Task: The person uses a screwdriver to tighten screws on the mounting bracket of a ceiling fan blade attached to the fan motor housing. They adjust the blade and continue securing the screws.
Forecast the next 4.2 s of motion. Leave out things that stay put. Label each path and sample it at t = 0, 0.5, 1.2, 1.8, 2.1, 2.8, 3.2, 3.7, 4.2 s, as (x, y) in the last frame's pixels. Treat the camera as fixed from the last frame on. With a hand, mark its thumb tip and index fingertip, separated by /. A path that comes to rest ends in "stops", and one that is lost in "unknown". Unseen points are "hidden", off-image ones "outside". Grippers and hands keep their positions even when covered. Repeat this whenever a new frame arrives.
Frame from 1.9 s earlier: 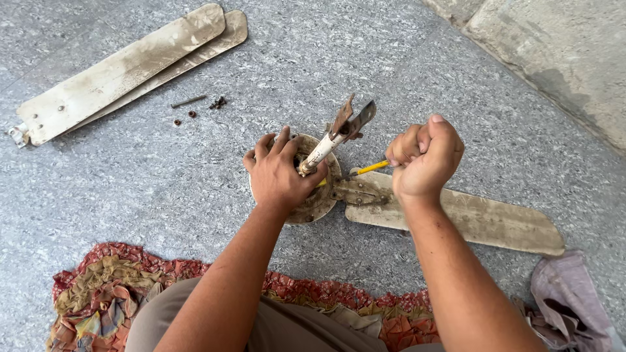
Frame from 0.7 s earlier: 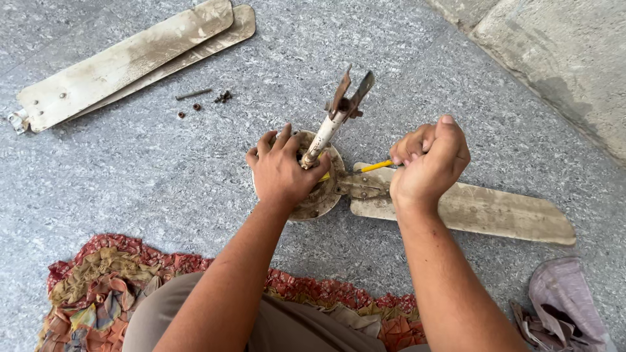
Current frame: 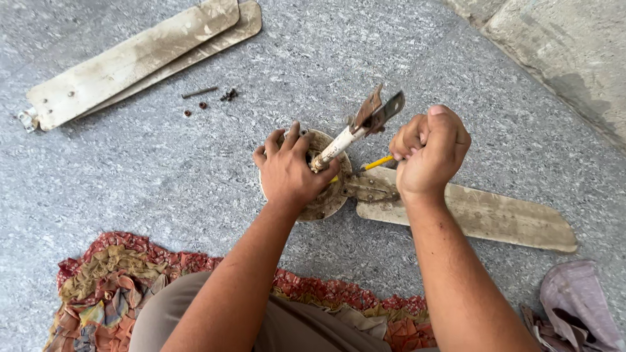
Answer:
screwdriver with green handle and yellow shaft: (391, 157) (392, 154) (369, 166) (383, 163) (383, 162) (394, 163) (386, 167) (380, 163) (373, 166)
right hand: (438, 113)/(428, 141) (436, 110)/(433, 139) (390, 131)/(384, 155) (421, 124)/(419, 152) (417, 125)/(418, 152) (439, 124)/(430, 150) (430, 131)/(422, 159) (420, 127)/(420, 154) (406, 132)/(407, 160)

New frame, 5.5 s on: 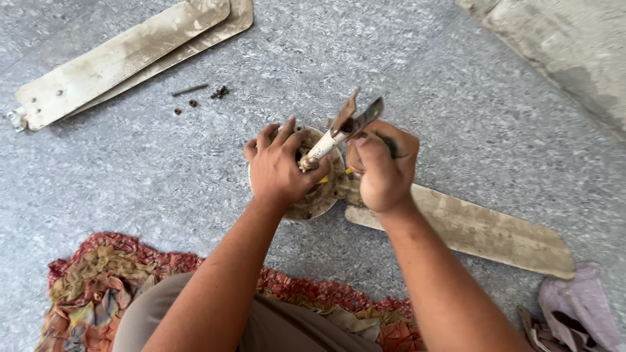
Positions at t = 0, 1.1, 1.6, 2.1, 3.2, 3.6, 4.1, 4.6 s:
screwdriver with green handle and yellow shaft: (351, 170) (385, 168) (410, 179) (420, 162) (414, 160) (407, 160) (408, 161) (413, 162)
left hand: (324, 165)/(305, 135) (319, 164)/(285, 125) (433, 194)/(442, 163) (424, 166)/(442, 146) (425, 164)/(433, 149) (419, 172)/(416, 160) stops
right hand: (366, 141)/(366, 164) (400, 138)/(401, 140) (423, 152)/(408, 120) (435, 150)/(418, 116) (433, 148)/(411, 118) (430, 163)/(402, 133) (430, 161)/(404, 129) (437, 152)/(405, 129)

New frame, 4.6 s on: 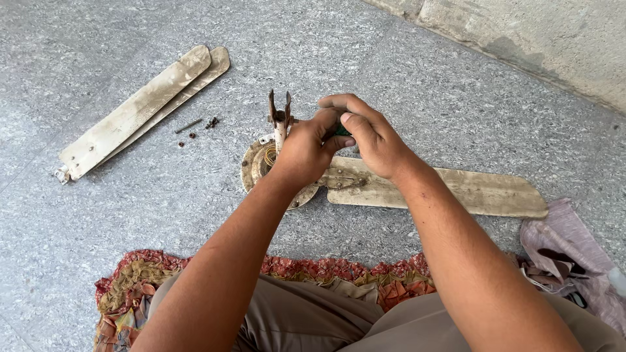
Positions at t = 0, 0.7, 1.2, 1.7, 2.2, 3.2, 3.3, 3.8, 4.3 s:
screwdriver with green handle and yellow shaft: (339, 132) (339, 134) (340, 133) (343, 134) (356, 161) (372, 159) (373, 159) (373, 165) (374, 164)
left hand: (350, 141)/(346, 129) (351, 141)/(349, 130) (348, 140)/(350, 130) (346, 148)/(349, 122) (311, 193)/(318, 177) (318, 221)/(315, 179) stops
right hand: (347, 117)/(323, 107) (346, 118)/(324, 109) (349, 116)/(324, 110) (333, 144)/(328, 116) (330, 169)/(329, 163) (327, 163)/(324, 160) (329, 163)/(326, 160) stops

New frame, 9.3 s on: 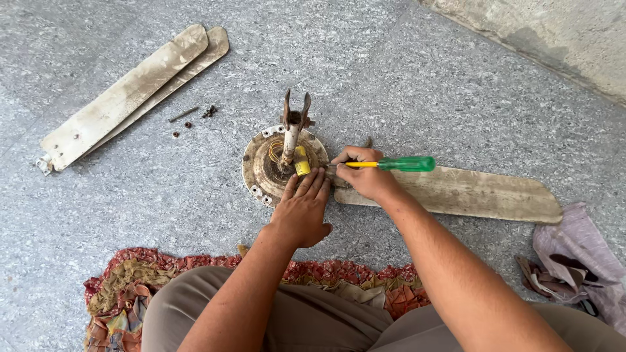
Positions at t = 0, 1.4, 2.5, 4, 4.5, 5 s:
screwdriver with green handle and yellow shaft: (379, 164) (358, 125) (375, 125) (363, 118) (340, 119) (347, 123)
left hand: (329, 228)/(325, 178) (374, 127)/(379, 107) (389, 133)/(394, 119) (392, 98)/(372, 132) (368, 100)/(351, 130) (372, 103)/(358, 136)
right hand: (338, 169)/(337, 165) (340, 162)/(345, 169) (339, 160)/(338, 156) (331, 164)/(333, 153) (326, 195)/(330, 167) (320, 198)/(327, 153)

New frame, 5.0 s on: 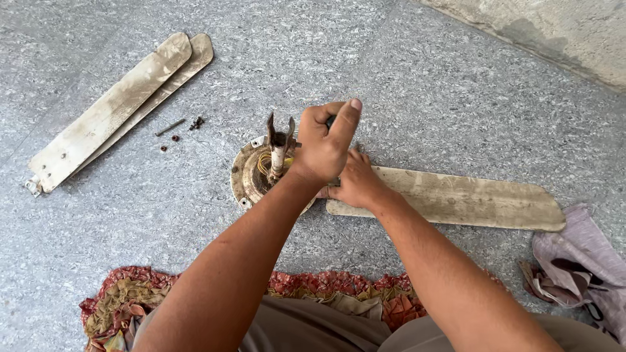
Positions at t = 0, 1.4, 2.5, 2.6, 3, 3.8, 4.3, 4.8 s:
screwdriver with green handle and yellow shaft: (330, 127) (339, 147) (342, 145) (343, 143) (336, 145) (329, 155) (332, 150) (311, 143)
left hand: (355, 103)/(343, 140) (370, 132)/(346, 155) (371, 126)/(364, 144) (364, 126)/(378, 134) (371, 114)/(345, 151) (357, 134)/(338, 163) (359, 135)/(341, 165) (326, 117)/(314, 147)
right hand: (315, 200)/(322, 151) (308, 200)/(317, 149) (307, 200)/(318, 155) (310, 200)/(321, 178) (308, 201)/(316, 163) (317, 188)/(321, 152) (314, 181)/(318, 157) (308, 200)/(322, 179)

